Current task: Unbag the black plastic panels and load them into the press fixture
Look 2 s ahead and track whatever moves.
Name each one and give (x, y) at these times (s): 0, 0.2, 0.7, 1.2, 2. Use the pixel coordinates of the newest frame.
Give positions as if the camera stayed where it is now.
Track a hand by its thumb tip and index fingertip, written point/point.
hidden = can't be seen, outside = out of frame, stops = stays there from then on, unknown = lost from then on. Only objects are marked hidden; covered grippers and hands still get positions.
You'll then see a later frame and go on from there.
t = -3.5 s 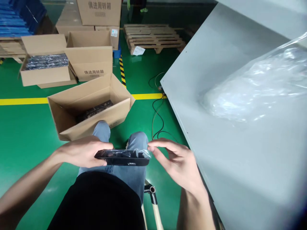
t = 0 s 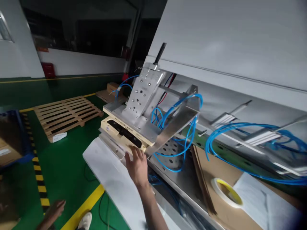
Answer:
right hand: (128, 153)/(128, 147) (122, 132)/(124, 125) (128, 128)/(132, 126) (123, 135)/(128, 132) (126, 145)/(135, 139)

